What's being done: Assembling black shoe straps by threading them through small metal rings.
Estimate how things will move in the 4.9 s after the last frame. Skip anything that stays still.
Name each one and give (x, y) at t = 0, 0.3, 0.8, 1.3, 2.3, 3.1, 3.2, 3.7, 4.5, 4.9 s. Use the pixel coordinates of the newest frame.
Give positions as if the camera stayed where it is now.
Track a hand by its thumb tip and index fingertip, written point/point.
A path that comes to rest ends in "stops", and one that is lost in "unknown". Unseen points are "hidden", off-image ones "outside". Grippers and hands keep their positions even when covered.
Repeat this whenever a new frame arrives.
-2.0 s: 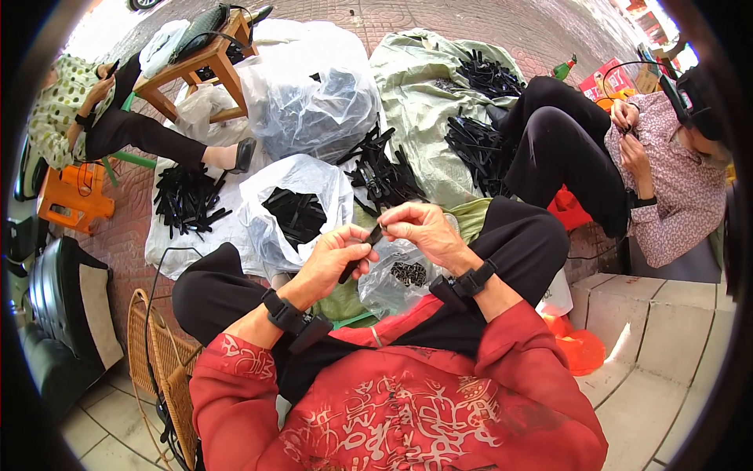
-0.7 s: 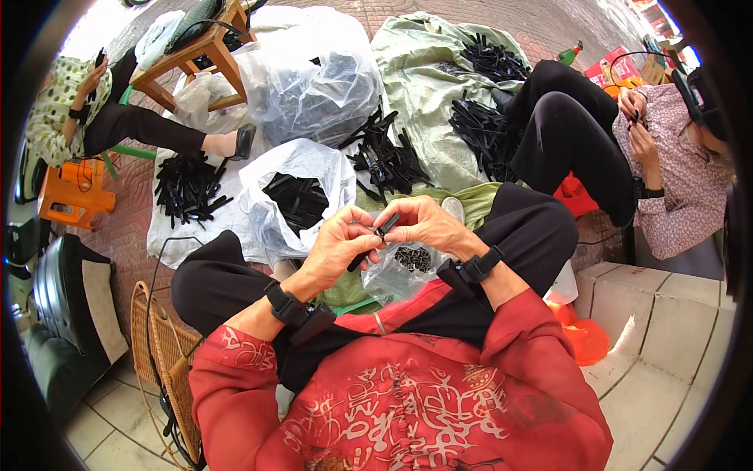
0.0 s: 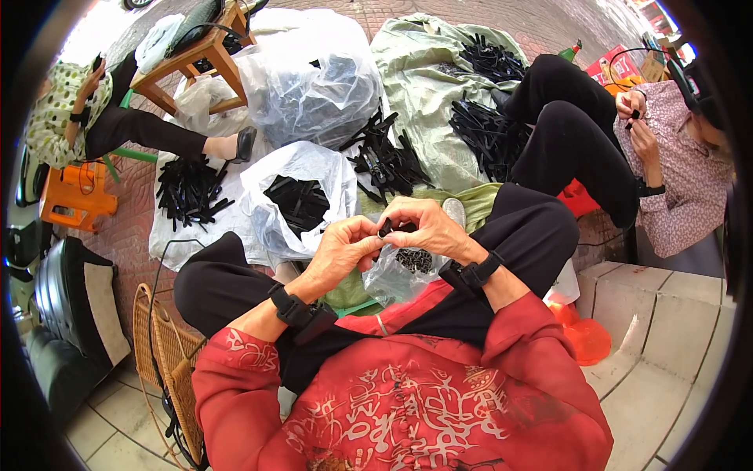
black shoe strap: (388, 227) (394, 222) (399, 224) (394, 233) (396, 234) (394, 235) (394, 235) (388, 236) (378, 244) (376, 236)
left hand: (383, 241)/(382, 240) (382, 241)/(381, 235) (369, 220)/(369, 222) (373, 240)/(374, 240) (372, 238)/(377, 238) (369, 238)/(371, 241) (369, 238)/(369, 241) (365, 232)/(363, 235) (370, 235)/(374, 240) (370, 234)/(374, 233)

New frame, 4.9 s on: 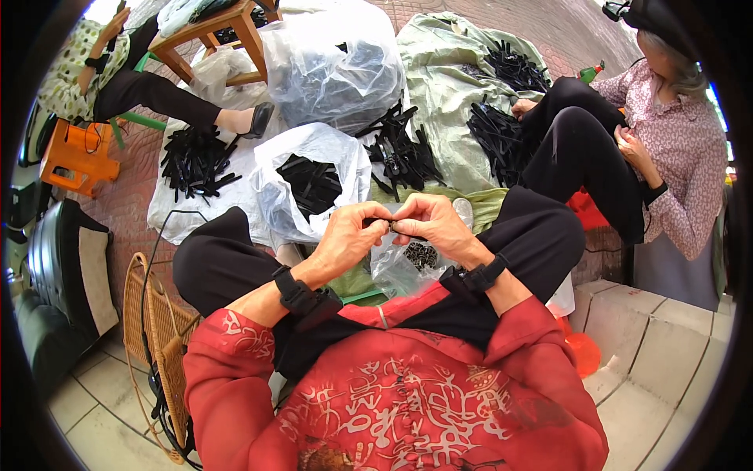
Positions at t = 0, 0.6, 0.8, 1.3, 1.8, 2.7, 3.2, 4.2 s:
black shoe strap: (391, 225) (390, 226) (397, 219) (393, 220) (399, 223) (392, 224) (396, 232) (417, 233)
small metal ring: (391, 224) (394, 219) (395, 218) (391, 217) (392, 218) (400, 223) (397, 232) (404, 234)
right hand: (397, 223)/(395, 221) (400, 225)/(398, 220) (404, 217)/(402, 211) (400, 219)/(399, 213) (401, 217)/(396, 213) (404, 222)/(399, 217) (403, 226)/(397, 225) (411, 242)/(405, 227)

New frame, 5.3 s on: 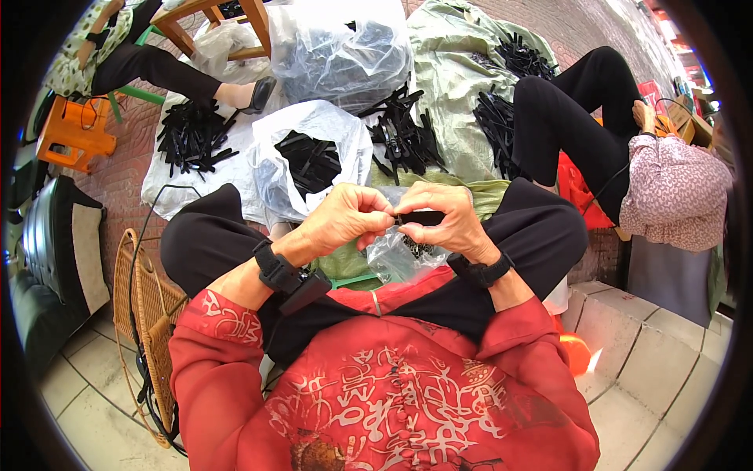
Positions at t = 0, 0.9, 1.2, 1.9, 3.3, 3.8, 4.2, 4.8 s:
black shoe strap: (418, 218) (416, 218) (414, 218) (399, 216) (392, 222) (402, 226) (390, 218) (399, 211)
right hand: (407, 227)/(402, 211) (406, 227)/(404, 212) (404, 227)/(404, 211) (402, 221)/(396, 209) (398, 216)/(392, 212) (404, 217)/(399, 215) (397, 216)/(394, 214) (404, 206)/(400, 203)

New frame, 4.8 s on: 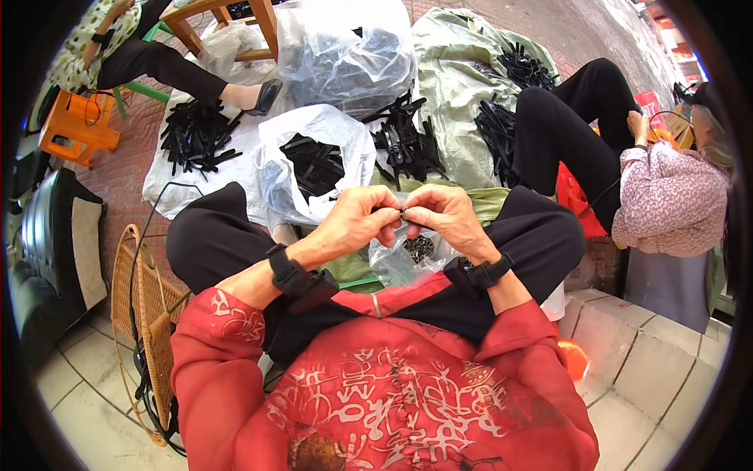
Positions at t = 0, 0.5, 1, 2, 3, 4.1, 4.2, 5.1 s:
black shoe strap: (402, 215) (415, 234) (418, 234) (415, 237) (405, 226) (395, 225) stops
small metal ring: (402, 214) (422, 231) (417, 231) (406, 230) (401, 225) hidden hidden hidden
left hand: (392, 211)/(394, 215) (396, 227)/(407, 230) (397, 225)/(404, 230) (396, 223)/(395, 231) (395, 221)/(390, 228) (390, 224)/(393, 226) stops
right hand: (408, 211)/(404, 208) (424, 227)/(419, 221) (421, 229)/(416, 221) (412, 229)/(404, 221) (411, 231)/(402, 219) (399, 224)/(398, 223) stops

